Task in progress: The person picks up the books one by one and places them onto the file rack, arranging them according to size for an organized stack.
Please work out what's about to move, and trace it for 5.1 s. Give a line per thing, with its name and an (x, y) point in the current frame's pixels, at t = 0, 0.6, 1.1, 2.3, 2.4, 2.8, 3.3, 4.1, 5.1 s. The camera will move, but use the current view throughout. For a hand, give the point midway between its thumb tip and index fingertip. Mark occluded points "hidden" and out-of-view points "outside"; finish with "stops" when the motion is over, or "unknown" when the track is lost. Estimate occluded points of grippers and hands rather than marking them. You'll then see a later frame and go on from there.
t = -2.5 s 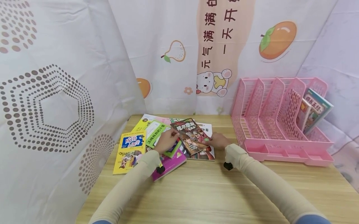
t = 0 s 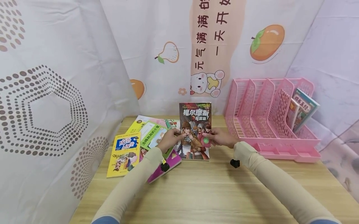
dark brown Sherlock Holmes book: (195, 124) (209, 114) (219, 110) (257, 104) (260, 104) (269, 104) (282, 106) (294, 105) (323, 104)
left hand: (188, 135) (196, 139) (204, 140) (233, 142) (235, 141) (241, 143) (244, 144) (245, 143) (245, 141)
right hand: (209, 139) (222, 132) (228, 129) (261, 125) (264, 126) (274, 127) (283, 128) (296, 128) (324, 126)

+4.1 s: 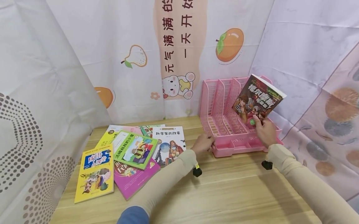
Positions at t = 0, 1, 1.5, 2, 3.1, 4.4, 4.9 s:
dark brown Sherlock Holmes book: (257, 102) (281, 99) (277, 104) (264, 107) (261, 106) (259, 109) (259, 109)
left hand: (219, 141) (219, 139) (219, 139) (219, 139) (219, 138) (194, 129) (183, 129)
right hand: (261, 122) (283, 118) (280, 119) (270, 122) (268, 115) (235, 115) (224, 119)

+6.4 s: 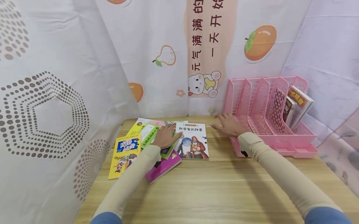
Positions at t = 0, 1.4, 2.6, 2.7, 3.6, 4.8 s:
yellow book with blue title panel: (126, 156) (126, 156) (128, 158) (128, 158) (145, 144) (164, 139)
left hand: (182, 129) (144, 141) (122, 160) (123, 162) (134, 146) (154, 143)
right hand: (216, 121) (193, 134) (185, 140) (184, 141) (178, 150) (177, 151)

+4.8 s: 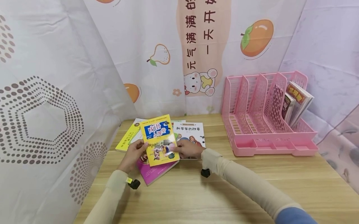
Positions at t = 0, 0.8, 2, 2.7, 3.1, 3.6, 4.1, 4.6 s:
yellow book with blue title panel: (160, 140) (179, 120) (215, 105) (239, 99) (257, 97) (274, 96) (291, 97) (299, 98)
left hand: (150, 144) (154, 143) (171, 140) (186, 141) (199, 143) (217, 145) (232, 144) (238, 141)
right hand: (173, 152) (190, 134) (222, 119) (244, 114) (260, 113) (276, 112) (293, 113) (301, 117)

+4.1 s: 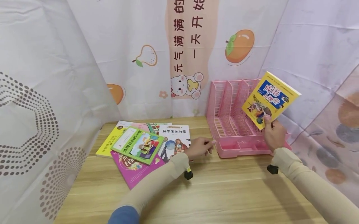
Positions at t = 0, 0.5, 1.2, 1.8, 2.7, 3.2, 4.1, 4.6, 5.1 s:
yellow book with blue title panel: (270, 101) (277, 103) (282, 104) (293, 100) (261, 110) (255, 112) (255, 109) stops
left hand: (218, 146) (224, 143) (224, 142) (224, 141) (224, 141) (224, 140) (224, 140) (217, 134) (202, 130)
right hand: (272, 116) (279, 120) (285, 121) (295, 119) (267, 126) (265, 117) (263, 119) (247, 114) (235, 112)

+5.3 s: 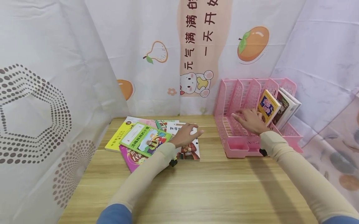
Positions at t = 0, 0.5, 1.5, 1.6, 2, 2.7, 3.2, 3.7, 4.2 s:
left hand: (204, 129) (193, 129) (173, 126) (171, 126) (164, 129) (147, 134) (126, 140) (127, 143) (127, 137)
right hand: (239, 114) (226, 117) (197, 123) (195, 124) (187, 130) (171, 140) (169, 140) (167, 141) (170, 144)

